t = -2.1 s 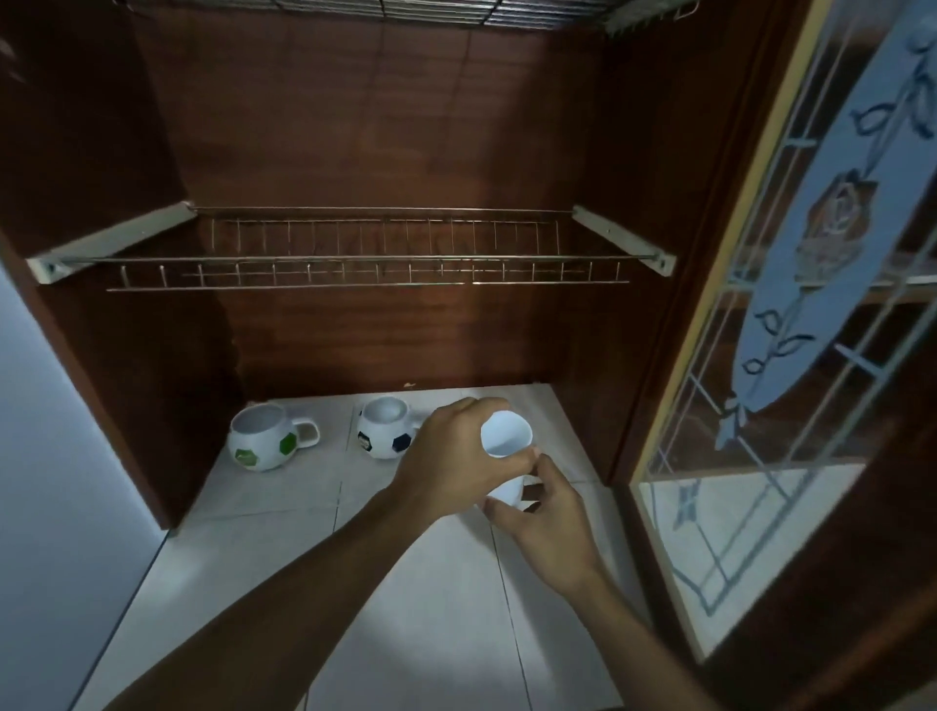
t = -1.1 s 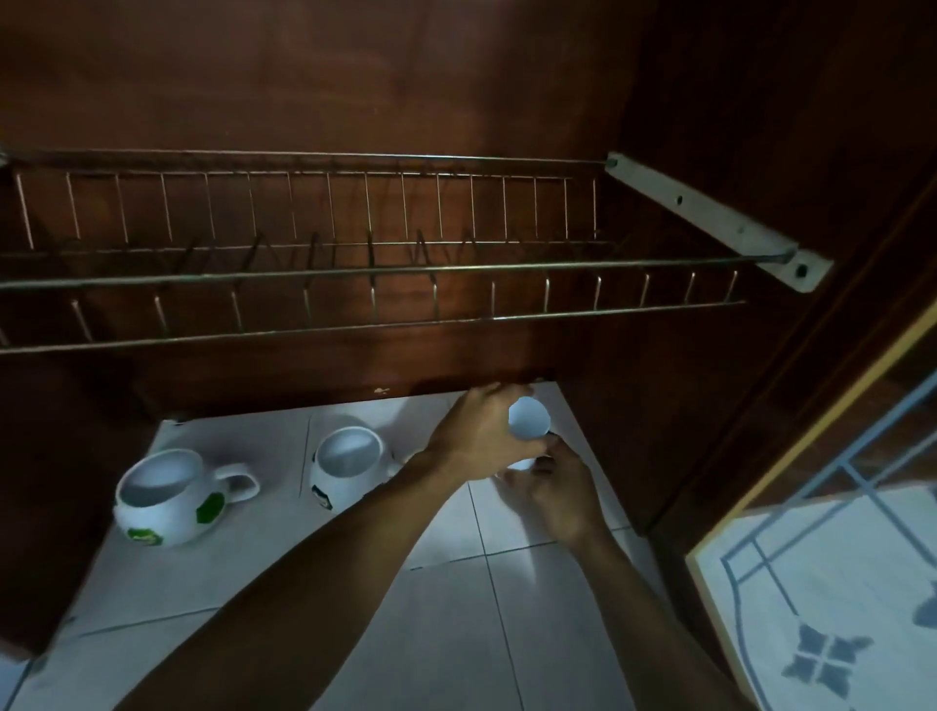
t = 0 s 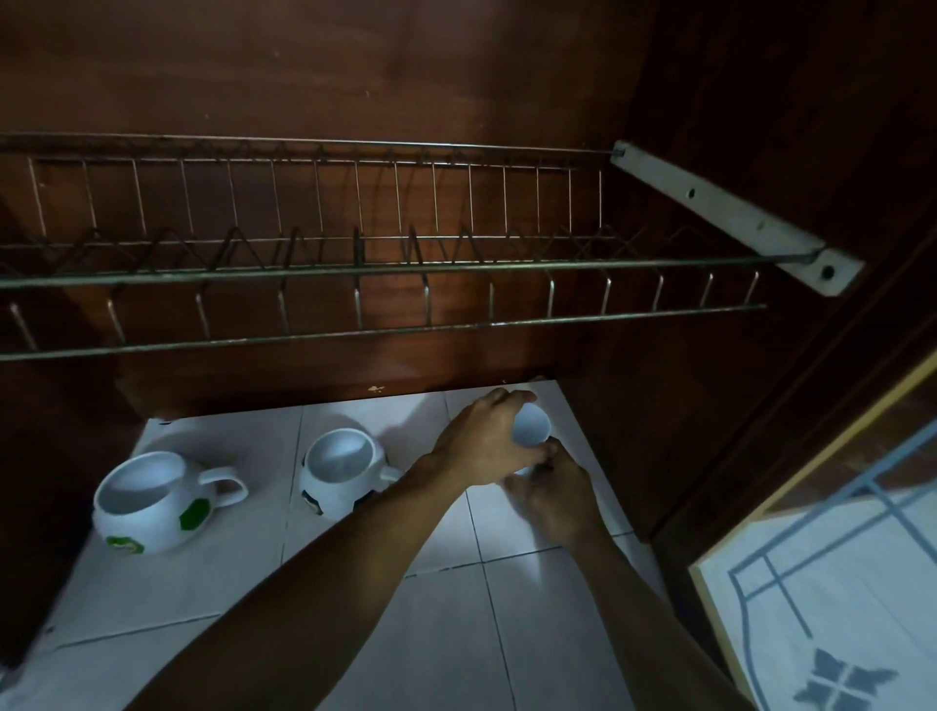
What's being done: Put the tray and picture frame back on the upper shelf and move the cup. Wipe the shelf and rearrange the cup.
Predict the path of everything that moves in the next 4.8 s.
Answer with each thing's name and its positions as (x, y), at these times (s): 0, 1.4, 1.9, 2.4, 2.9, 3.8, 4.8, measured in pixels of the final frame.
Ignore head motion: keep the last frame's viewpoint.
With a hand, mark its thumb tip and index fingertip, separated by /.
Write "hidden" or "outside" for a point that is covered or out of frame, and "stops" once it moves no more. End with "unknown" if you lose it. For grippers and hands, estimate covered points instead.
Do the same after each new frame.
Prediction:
tall white printed mug: (530, 435) (512, 446) stops
left hand: (550, 449)/(531, 393) (453, 555)/(437, 455) outside/(375, 653) outside unknown
right hand: (493, 476)/(517, 449) (493, 568)/(519, 450) outside/(549, 612) outside unknown

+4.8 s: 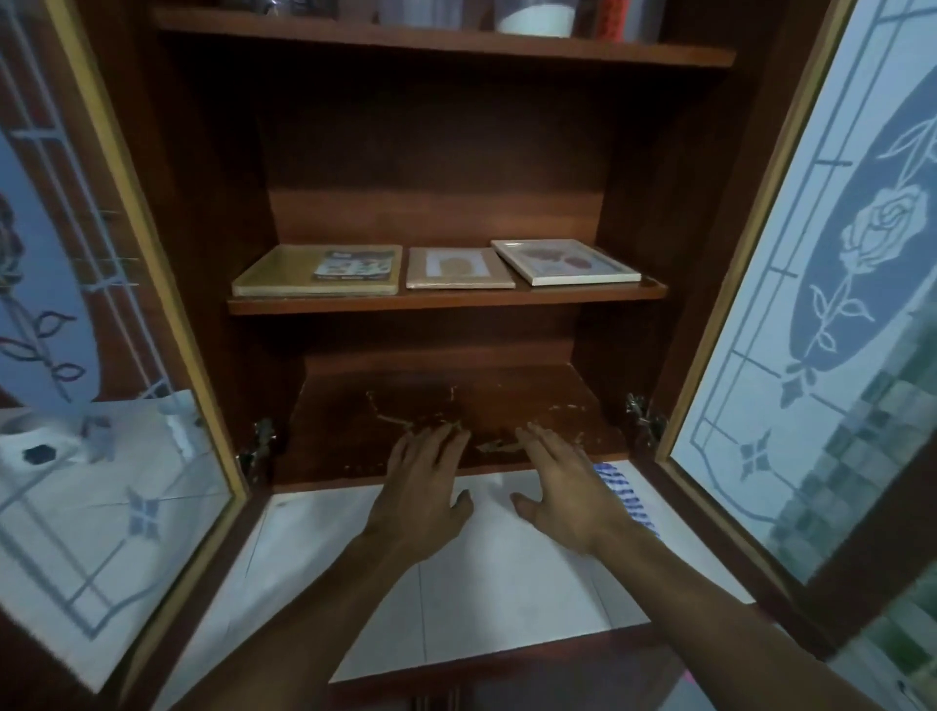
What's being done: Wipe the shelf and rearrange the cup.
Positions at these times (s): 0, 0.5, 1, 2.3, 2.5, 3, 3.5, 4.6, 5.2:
blue and white checked cloth: (622, 494) (622, 494) (602, 507) (544, 430) (566, 396) (528, 418) (502, 415) (430, 423) (417, 431)
left hand: (469, 511)/(460, 445) (550, 484)/(532, 430) (589, 485)/(572, 463) (511, 425)/(499, 398) (481, 406)/(475, 385) (456, 438)/(445, 429) (453, 437)/(441, 426) (400, 460)/(394, 464) (363, 458)/(344, 457)
right hand: (507, 488)/(518, 421) (580, 490)/(582, 447) (605, 498)/(613, 466) (550, 416)/(542, 411) (562, 383)/(555, 381) (535, 430)/(522, 433) (500, 421)/(497, 429) (438, 433)/(435, 441) (435, 438)/(415, 437)

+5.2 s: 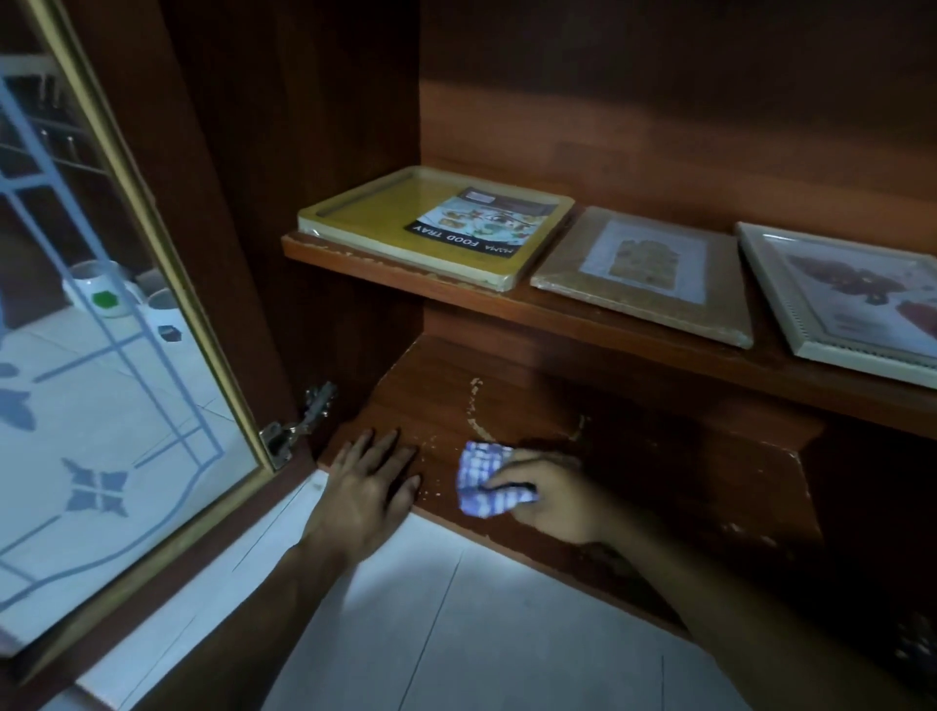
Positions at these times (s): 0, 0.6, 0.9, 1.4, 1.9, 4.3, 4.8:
blue and white checked cloth: (490, 479) (484, 449) (464, 379) (473, 349) (457, 373) (536, 472) (577, 559)
left hand: (416, 478)/(406, 456) (391, 475)/(377, 450) (385, 474)/(373, 451) (382, 481)/(370, 463) (376, 481)/(365, 454) (488, 536)/(482, 520) (478, 551)/(480, 519)
right hand: (514, 497)/(488, 483) (497, 465)/(477, 464) (461, 396)/(438, 397) (474, 374)/(457, 366) (469, 393)/(448, 387) (559, 488)/(540, 466) (616, 600)/(574, 591)

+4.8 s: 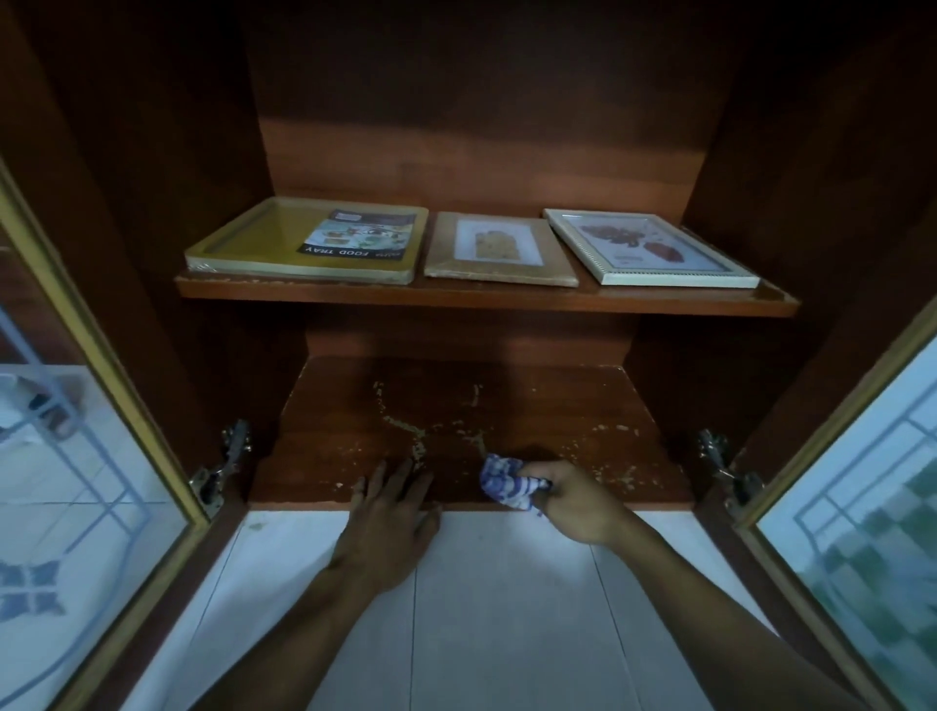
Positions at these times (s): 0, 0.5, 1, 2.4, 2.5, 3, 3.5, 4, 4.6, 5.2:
blue and white checked cloth: (511, 482) (544, 472) (603, 494) (665, 590) (666, 592) (653, 600) stops
left hand: (434, 512)/(424, 492) (482, 459)/(474, 425) (572, 477)/(542, 427) (652, 603)/(636, 539) (656, 606)/(637, 540) (620, 546)/(612, 475) (554, 539)/(559, 443) (541, 673)/(543, 538) outside unknown
right hand: (545, 499)/(517, 501) (554, 460)/(532, 437) (626, 456)/(635, 415) (687, 574)/(663, 546) (686, 574)/(665, 545) (681, 539)/(671, 487) (626, 554)/(660, 447) outside/(651, 561) outside unknown

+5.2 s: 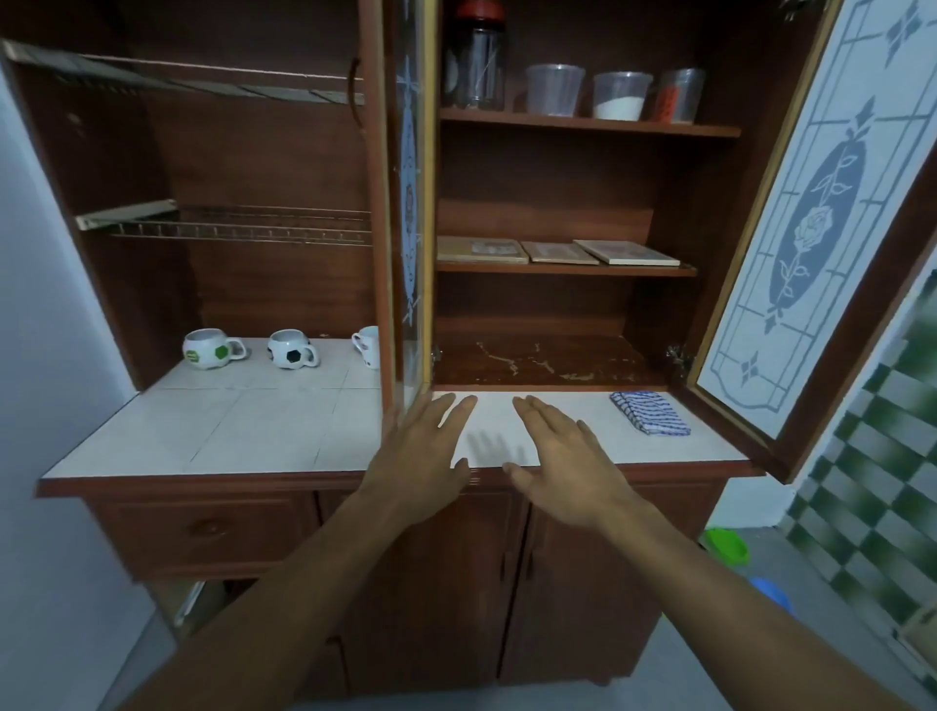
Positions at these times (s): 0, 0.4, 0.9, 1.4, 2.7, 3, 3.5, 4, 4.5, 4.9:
left hand: (476, 454)/(472, 387) (284, 459)/(292, 388) (175, 445)/(178, 377) (152, 412)/(155, 354) (212, 340)/(214, 311) (227, 340)/(226, 318) (230, 351)/(225, 333) (233, 349)/(226, 348) (230, 347)/(224, 334) (223, 344)/(215, 329)
right hand: (504, 457)/(516, 390) (323, 465)/(347, 390) (210, 445)/(239, 374) (179, 411)/(209, 353) (240, 341)/(261, 318) (260, 341)/(284, 318) (255, 347)/(292, 328) (256, 350)/(289, 328) (253, 346)/(285, 324) (246, 344)/(279, 318)

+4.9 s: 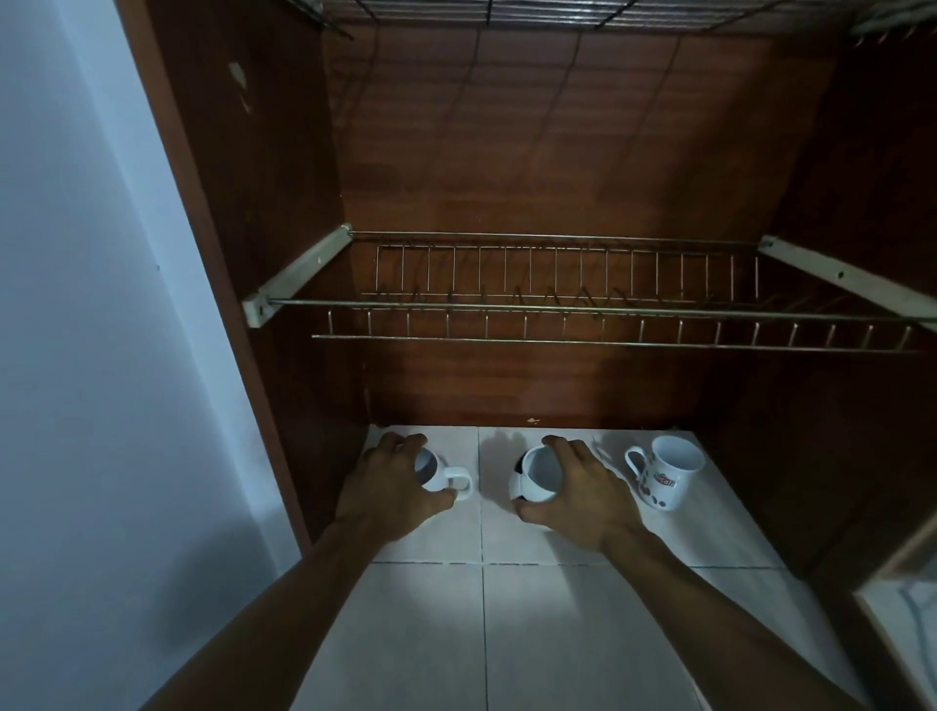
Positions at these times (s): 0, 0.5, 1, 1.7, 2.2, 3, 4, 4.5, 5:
round white mug with green patches: (426, 471) (454, 532) (479, 660) outside hidden hidden outside outside outside
round white mug with black patches: (539, 476) (585, 531) (638, 645) outside hidden outside outside outside outside
left hand: (461, 493)/(425, 447) (493, 554)/(444, 475) (533, 683)/(462, 556) outside unknown
right hand: (510, 501)/(542, 437) (561, 578)/(593, 487) outside/(648, 582) outside unknown

